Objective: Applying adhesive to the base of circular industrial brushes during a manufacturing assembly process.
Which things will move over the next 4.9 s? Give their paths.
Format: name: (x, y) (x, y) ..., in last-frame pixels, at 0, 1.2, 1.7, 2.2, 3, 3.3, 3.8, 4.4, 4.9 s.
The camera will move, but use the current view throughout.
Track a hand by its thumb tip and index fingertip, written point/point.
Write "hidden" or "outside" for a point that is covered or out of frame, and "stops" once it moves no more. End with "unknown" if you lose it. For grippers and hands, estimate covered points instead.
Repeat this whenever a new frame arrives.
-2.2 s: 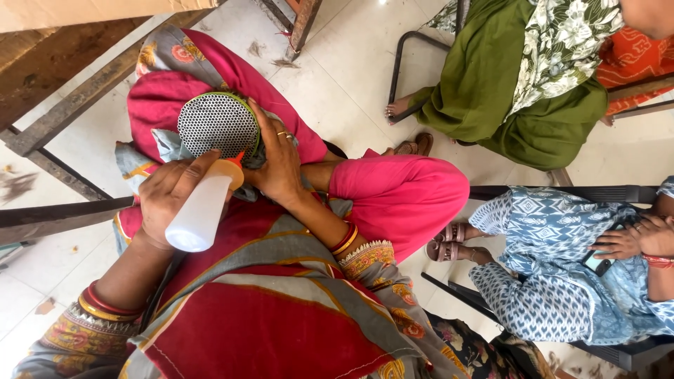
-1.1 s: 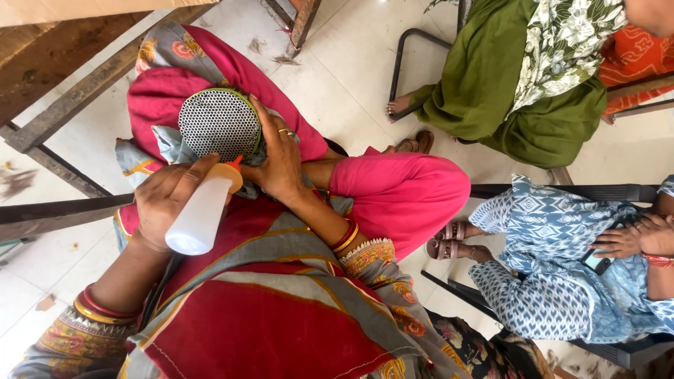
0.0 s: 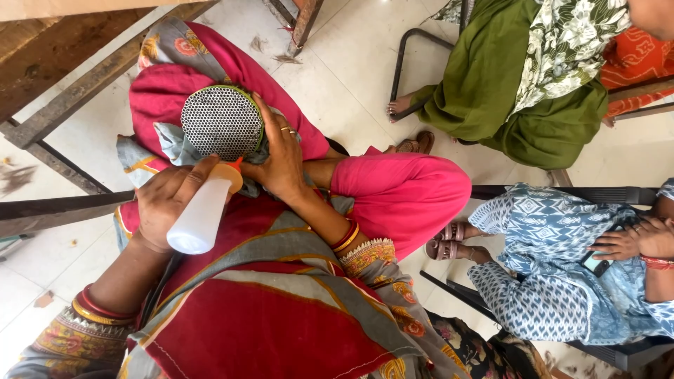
white glue squeeze bottle with orange cap: (204, 208) (203, 213) (194, 181) (212, 171) (212, 176) (214, 174) (212, 177) (206, 181) (205, 183)
left hand: (227, 187)/(215, 164) (228, 192)/(213, 161) (228, 163)/(213, 133) (240, 152)/(225, 121) (242, 158)/(225, 122) (243, 156)/(226, 121) (239, 159)/(224, 126) (238, 163)/(222, 131) (236, 166)/(220, 128)

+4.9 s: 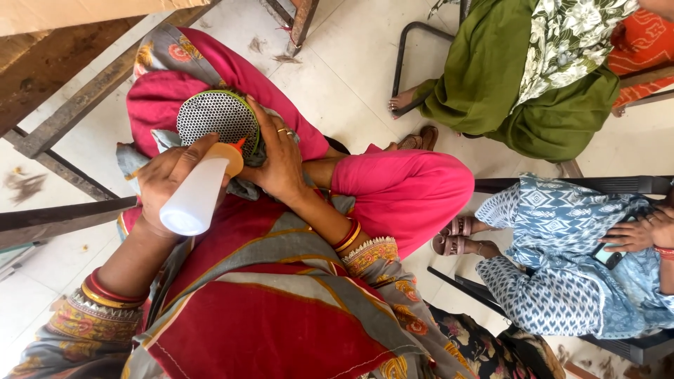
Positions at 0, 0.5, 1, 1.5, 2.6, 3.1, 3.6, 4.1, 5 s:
white glue squeeze bottle with orange cap: (199, 191) (197, 195) (202, 195) (201, 196) (197, 203) (197, 204) (193, 206) stops
left hand: (231, 172)/(213, 135) (230, 176)/(210, 138) (229, 174)/(213, 141) (231, 177)/(212, 141) (228, 182)/(209, 147) (226, 183)/(208, 149) (223, 186)/(207, 151) (224, 189)/(205, 153) (222, 190)/(204, 157)

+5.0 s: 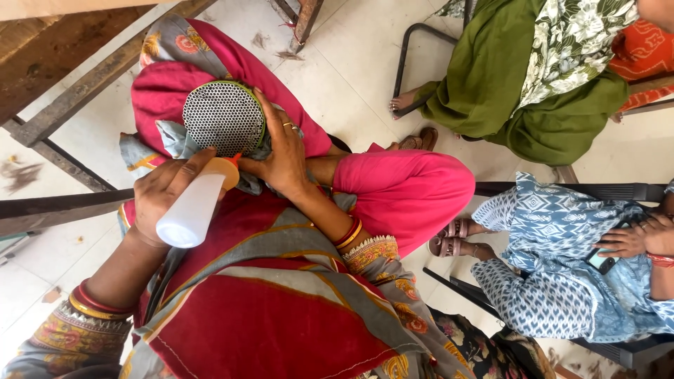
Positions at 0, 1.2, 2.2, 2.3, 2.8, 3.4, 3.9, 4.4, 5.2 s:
white glue squeeze bottle with orange cap: (196, 203) (198, 207) (204, 167) (208, 168) (210, 170) (208, 173) (211, 173) (209, 174) (204, 181)
left hand: (226, 185)/(209, 152) (228, 189)/(212, 154) (235, 147)/(221, 113) (236, 147)/(224, 119) (239, 150)/(225, 122) (237, 154)/(223, 126) (239, 153)/(224, 124) (235, 153)/(222, 122) (235, 161)/(219, 124)

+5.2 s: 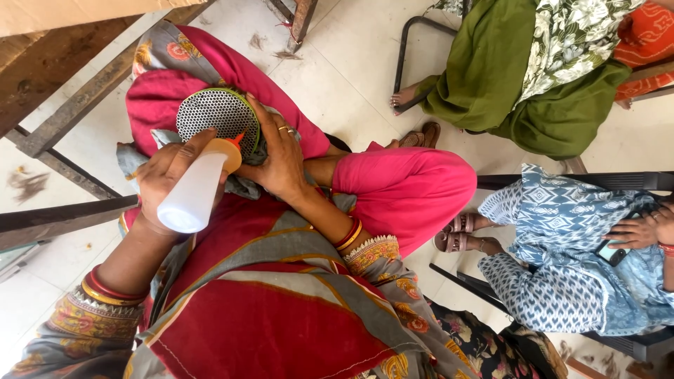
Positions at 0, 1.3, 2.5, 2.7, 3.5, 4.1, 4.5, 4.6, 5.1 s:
white glue squeeze bottle with orange cap: (198, 187) (195, 189) (189, 199) (194, 198) (189, 200) (185, 205) (186, 204) (183, 209) (183, 210)
left hand: (228, 167)/(210, 130) (223, 169)/(206, 134) (222, 179)/(202, 143) (223, 178)/(205, 145) (219, 181)/(202, 152) (219, 185)/(201, 152) (217, 185)/(200, 152) (216, 187)/(200, 157) (214, 189)/(198, 159)

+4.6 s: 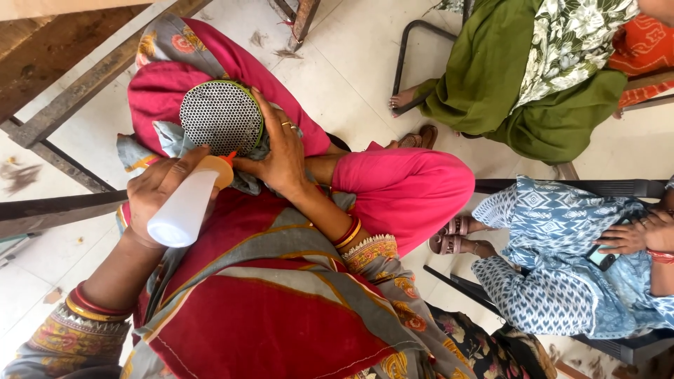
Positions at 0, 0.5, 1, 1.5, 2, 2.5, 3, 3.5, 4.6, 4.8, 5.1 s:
white glue squeeze bottle with orange cap: (187, 203) (187, 204) (185, 206) (185, 206) (187, 204) (194, 161) (207, 160) (202, 157) (204, 164) stops
left hand: (220, 183)/(205, 151) (218, 184)/(203, 154) (218, 185)/(203, 158) (217, 184)/(203, 153) (214, 185)/(204, 162) (226, 143)/(212, 114) (232, 140)/(220, 112) (229, 136)/(214, 110) (229, 144)/(217, 116) stops

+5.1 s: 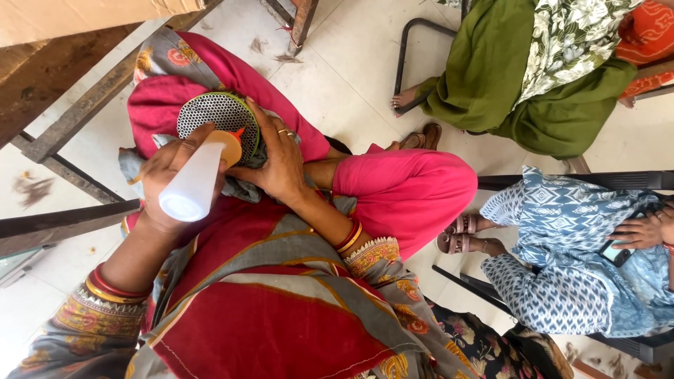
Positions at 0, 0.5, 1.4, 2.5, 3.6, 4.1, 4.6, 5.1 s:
white glue squeeze bottle with orange cap: (198, 177) (198, 180) (194, 185) (193, 190) (185, 199) stops
left hand: (222, 156)/(209, 128) (223, 161)/(211, 141) (219, 164)/(207, 141) (218, 170)/(206, 140) (216, 179)/(202, 144) (217, 181)/(203, 152) (217, 183)/(200, 151) (213, 182)/(202, 162)

